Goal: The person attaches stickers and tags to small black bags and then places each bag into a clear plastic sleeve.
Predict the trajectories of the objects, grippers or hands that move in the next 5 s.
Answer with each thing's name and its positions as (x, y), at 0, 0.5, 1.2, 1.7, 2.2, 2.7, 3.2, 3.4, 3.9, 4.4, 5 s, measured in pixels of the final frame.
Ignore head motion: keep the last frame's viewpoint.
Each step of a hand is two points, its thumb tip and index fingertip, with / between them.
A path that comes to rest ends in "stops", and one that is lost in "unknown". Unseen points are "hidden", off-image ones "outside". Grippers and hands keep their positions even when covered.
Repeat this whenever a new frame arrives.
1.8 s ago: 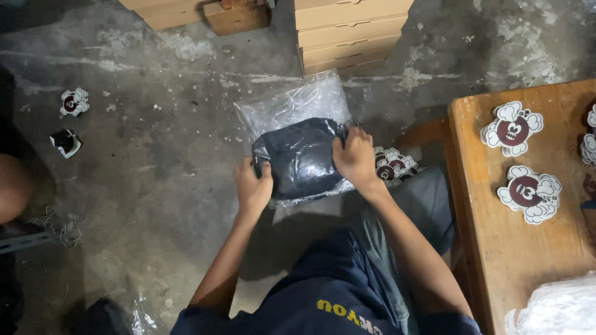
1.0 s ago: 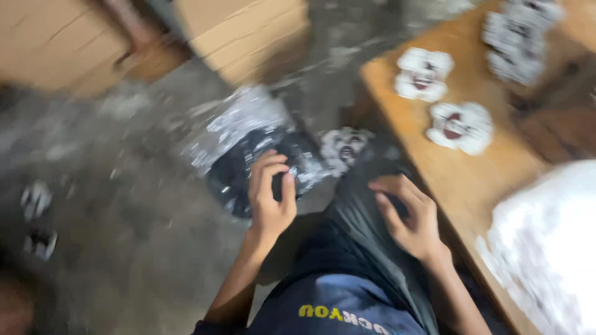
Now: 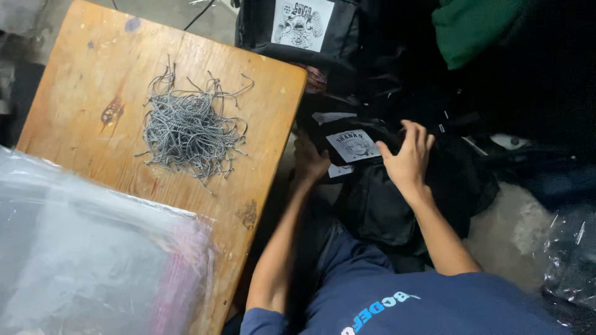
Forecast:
black pouch with Shanks label: (354, 146) (384, 156) (89, 321) (81, 284) stops
black-and-white tag string: hidden hidden hidden hidden (151, 130) outside hidden hidden hidden outside outside
left hand: (325, 150)/(304, 135) (322, 180)/(302, 167) outside outside outside outside outside outside outside outside outside
right hand: (384, 144)/(406, 127) (429, 111)/(451, 96) outside (76, 171)/(79, 168) (131, 145)/(135, 144) outside outside outside outside outside (42, 333)/outside

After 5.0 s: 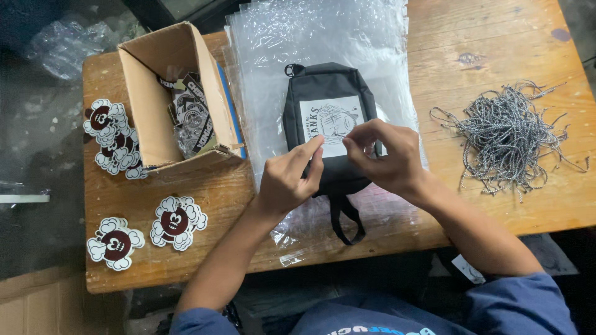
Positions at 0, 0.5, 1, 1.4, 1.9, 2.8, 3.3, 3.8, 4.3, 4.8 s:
black-and-white tag string: (343, 139) (336, 140) (338, 138) (352, 133) (354, 162) (346, 182) (324, 187) (336, 177) (335, 162) (328, 160)
skull-and-crossbones tag: (331, 144) (327, 148) (330, 147) (338, 147) (343, 157) (343, 158) (335, 174) stops
left hand: (321, 148)/(326, 137) (322, 150)/(328, 141) (323, 153)/(332, 142) (326, 157)/(335, 145) (316, 196)/(341, 171) (322, 186)/(330, 191) (313, 179)/(309, 189) (317, 162)/(315, 172) (329, 166)/(332, 158) (326, 164)/(329, 161)
right hand: (345, 139)/(347, 138) (341, 143)/(338, 142) (348, 149)/(337, 126) (358, 131)/(350, 132) (365, 156)/(361, 151) (342, 188)/(342, 187) (357, 167)/(352, 167) (353, 162)/(352, 173) (339, 160)/(335, 153) (333, 156)/(330, 149)

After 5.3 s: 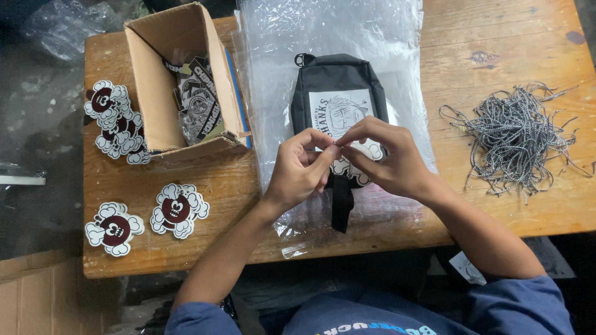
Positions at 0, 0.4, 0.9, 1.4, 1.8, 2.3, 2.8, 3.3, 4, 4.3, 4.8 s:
black-and-white tag string: (336, 151) (341, 154) (344, 157) (342, 157) (339, 166) (344, 157) stops
left hand: (335, 151)/(337, 149) (337, 151)/(339, 147) (338, 156)/(348, 152) (336, 152)/(341, 151) (337, 155)/(344, 162) (343, 154)/(346, 152) (337, 149)/(343, 154) (339, 151)/(338, 156) (332, 149)/(338, 154) stops
right hand: (342, 148)/(338, 143) (345, 148)/(342, 147) (345, 150)/(347, 155) (350, 149)/(349, 152) (342, 166)/(348, 170) (349, 151)/(349, 156) (344, 153)/(343, 149) (346, 152)/(340, 157) (345, 150)/(340, 154) (347, 153)/(342, 150) (347, 149)/(349, 144)

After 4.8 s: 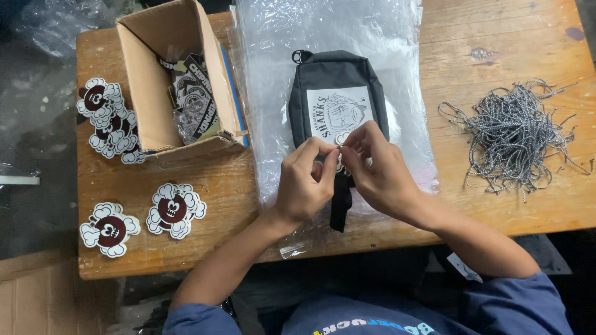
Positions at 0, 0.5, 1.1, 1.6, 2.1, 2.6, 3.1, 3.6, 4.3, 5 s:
black pouch with Shanks label: (337, 114) (337, 114) (337, 114) (341, 120) (341, 119) (355, 115) (409, 176) (459, 211) (431, 259) (374, 152)
black-and-white tag string: (339, 157) (336, 164) (343, 174) (342, 177) (339, 170) (371, 179) (425, 222) (495, 271) (496, 317) (382, 192)
skull-and-crossbones tag: (351, 157) (351, 157) (351, 157) (356, 158) (326, 138) (352, 152) (404, 194) (458, 233) (448, 272) (380, 157)
clear plastic sleeve: (332, 109) (332, 109) (332, 109) (332, 109) (332, 109) (332, 109) (332, 109) (333, 119) (337, 119) (343, 130)
left hand: (334, 151)/(338, 151) (325, 158)/(333, 159) (310, 128)/(284, 110) (308, 127)/(290, 114) (309, 123)/(294, 116) (343, 133)/(325, 122) (353, 173)/(324, 181) (334, 179)/(332, 177) (325, 138)/(323, 142) (367, 179)/(366, 179)
right hand: (345, 149)/(347, 144) (356, 150)/(354, 160) (363, 159)/(395, 127) (358, 155)/(380, 135) (365, 144)/(398, 133) (412, 165)/(449, 133) (448, 213)/(455, 198) (509, 258)/(521, 238) (504, 301)/(492, 270) (396, 194)/(398, 181)

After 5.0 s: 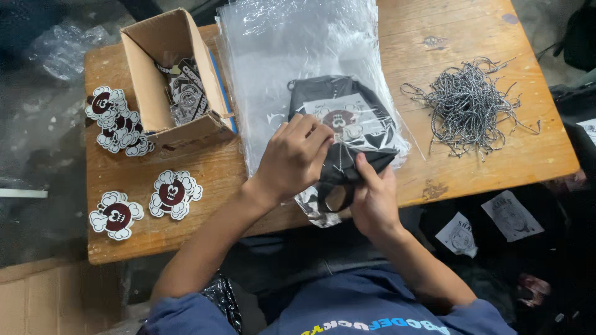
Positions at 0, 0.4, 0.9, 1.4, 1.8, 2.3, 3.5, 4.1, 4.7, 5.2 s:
black pouch with Shanks label: (345, 128) (336, 88) (343, 93) (339, 102) stops
black-and-white tag string: (346, 153) (327, 109) (339, 119) (340, 135) stops
skull-and-crossbones tag: (341, 122) (327, 85) (334, 94) (334, 107) stops
black rectangular lettered sticker: hidden hidden hidden hidden hidden hidden hidden hidden (380, 226) (353, 161)
left hand: (329, 138)/(329, 139) (316, 145)/(316, 146) (282, 211)/(290, 196) (296, 224)/(271, 190) (330, 177)/(328, 132) (261, 147)/(257, 128) (226, 156)/(197, 125) (326, 215)/(319, 178) (324, 206)/(321, 200) (331, 188)/(327, 189)
right hand: (358, 153)/(360, 143) (352, 133)/(359, 139) (353, 136)/(369, 142) (366, 215)/(381, 183) (357, 146)/(357, 110) (321, 140)/(329, 105) (169, 58)/(176, 65) (390, 125)/(392, 125) (410, 227)/(413, 217) (355, 227)/(363, 182)

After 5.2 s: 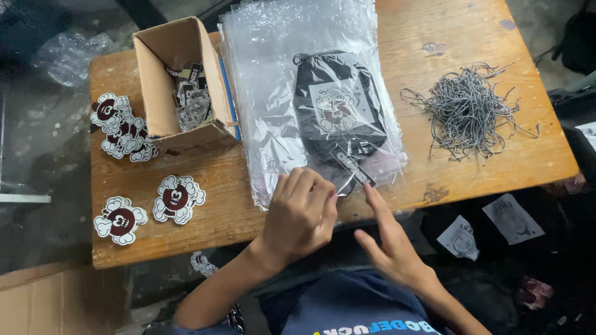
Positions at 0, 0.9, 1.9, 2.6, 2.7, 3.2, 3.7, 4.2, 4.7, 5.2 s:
clear plastic sleeve: (312, 110) (310, 105) (315, 115) (310, 100) (310, 97) (310, 93) (312, 93) (311, 95) (311, 94) (311, 88)
black rectangular lettered sticker: (354, 167) (338, 84) (344, 89) (344, 89) (344, 89) (344, 89) (344, 89) (344, 89) (344, 89) (339, 90)
left hand: (333, 194)/(328, 194) (334, 198)/(330, 200) (261, 214)/(277, 210) (268, 175)/(262, 176) (263, 160)/(259, 161) (258, 150)/(250, 137) (255, 155)/(247, 144) (308, 171)/(322, 157) (316, 163)/(336, 144) (320, 144)/(336, 114)
right hand: (356, 232)/(364, 187) (307, 129)/(345, 97) (412, 192)/(413, 182) (400, 149)/(396, 148) (401, 136)/(394, 136) (389, 134)/(387, 140) (393, 132)/(390, 134) (392, 131)/(391, 134) (394, 131)/(396, 134) (342, 137)/(339, 123)

